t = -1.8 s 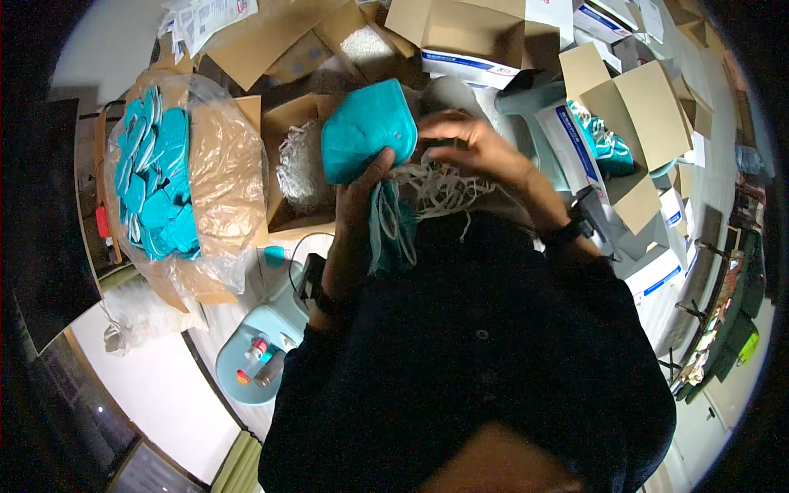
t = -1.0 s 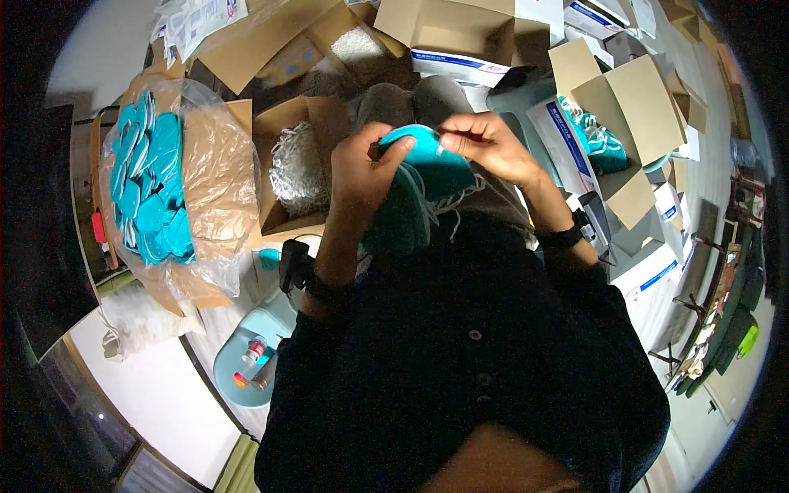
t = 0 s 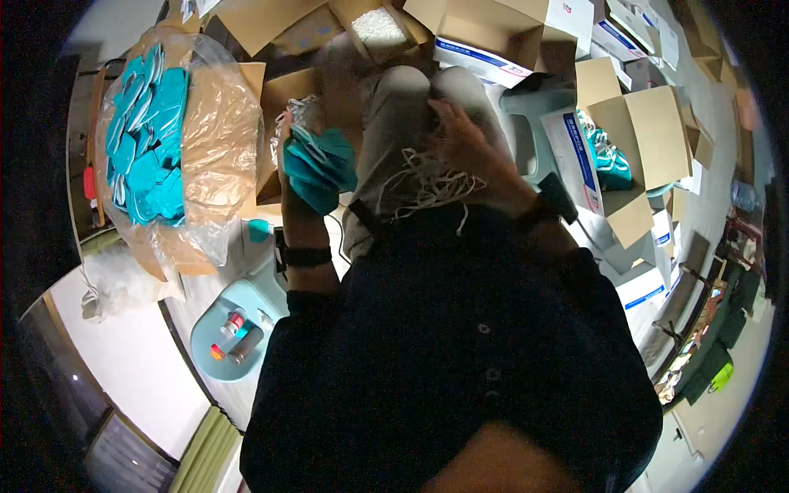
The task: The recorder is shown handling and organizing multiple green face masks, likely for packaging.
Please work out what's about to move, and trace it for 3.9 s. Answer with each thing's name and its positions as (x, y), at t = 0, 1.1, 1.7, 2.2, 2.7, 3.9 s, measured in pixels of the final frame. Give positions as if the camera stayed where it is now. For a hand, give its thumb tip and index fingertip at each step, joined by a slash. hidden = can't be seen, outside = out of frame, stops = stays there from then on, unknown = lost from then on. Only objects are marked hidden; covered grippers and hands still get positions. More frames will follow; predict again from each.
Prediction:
stack of teal masks: (319, 168) (273, 211) (322, 143) (173, 186) hidden hidden
bunch of teal masks with white straps: (608, 157) (608, 157) (608, 157) (608, 157) (608, 157) (583, 150)
left hand: (290, 110)/(310, 120) (268, 161)/(278, 157) (297, 154)/(290, 144) (160, 180)/(155, 172) (191, 161)/(192, 157) (292, 169)/(290, 168)
right hand: (420, 139)/(426, 115) (287, 181)/(277, 131) (341, 139)/(340, 122) (448, 119)/(445, 117) (506, 154)/(506, 150) (593, 137)/(592, 132)

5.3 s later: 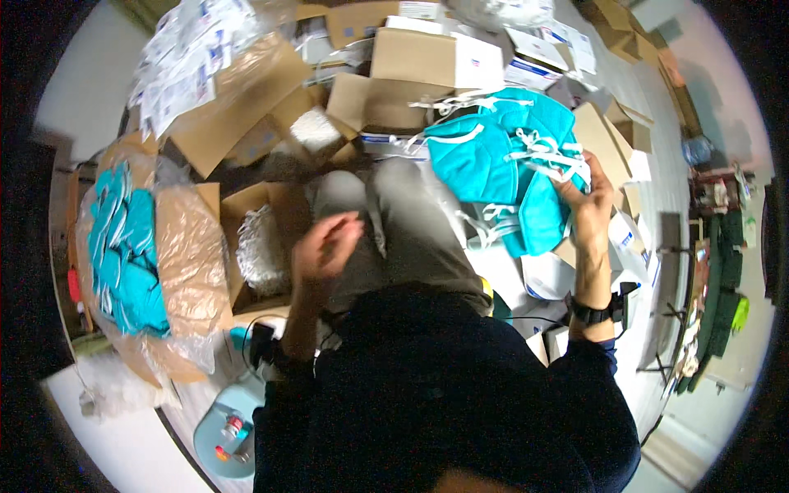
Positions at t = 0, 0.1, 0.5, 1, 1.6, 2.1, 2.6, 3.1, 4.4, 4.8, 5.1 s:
bunch of teal masks with white straps: (512, 163) (461, 180) (374, 253) (366, 276) stops
teal mask with white straps: hidden hidden (338, 215) (390, 222) (402, 119) (418, 106) (390, 197) (398, 191) (463, 207) (465, 229) (471, 234)
left hand: (349, 232)/(347, 217) (368, 223)/(361, 198) (337, 221)/(329, 208) (387, 208)/(388, 197) (369, 144)/(357, 129) (392, 173)/(398, 178) (359, 175)/(380, 195) (374, 186)/(382, 209) (360, 226)/(365, 233) (383, 268)/(360, 269) (351, 264)/(345, 260)
right hand: (550, 177)/(560, 155) (508, 191)/(521, 167) (423, 272)/(427, 239) (401, 215)/(398, 193) (435, 121)/(446, 129) (455, 98)/(459, 114) (418, 157)/(411, 130) (397, 154)/(410, 159) (514, 168)/(472, 159) (459, 202)/(448, 212) (441, 205)/(436, 200)

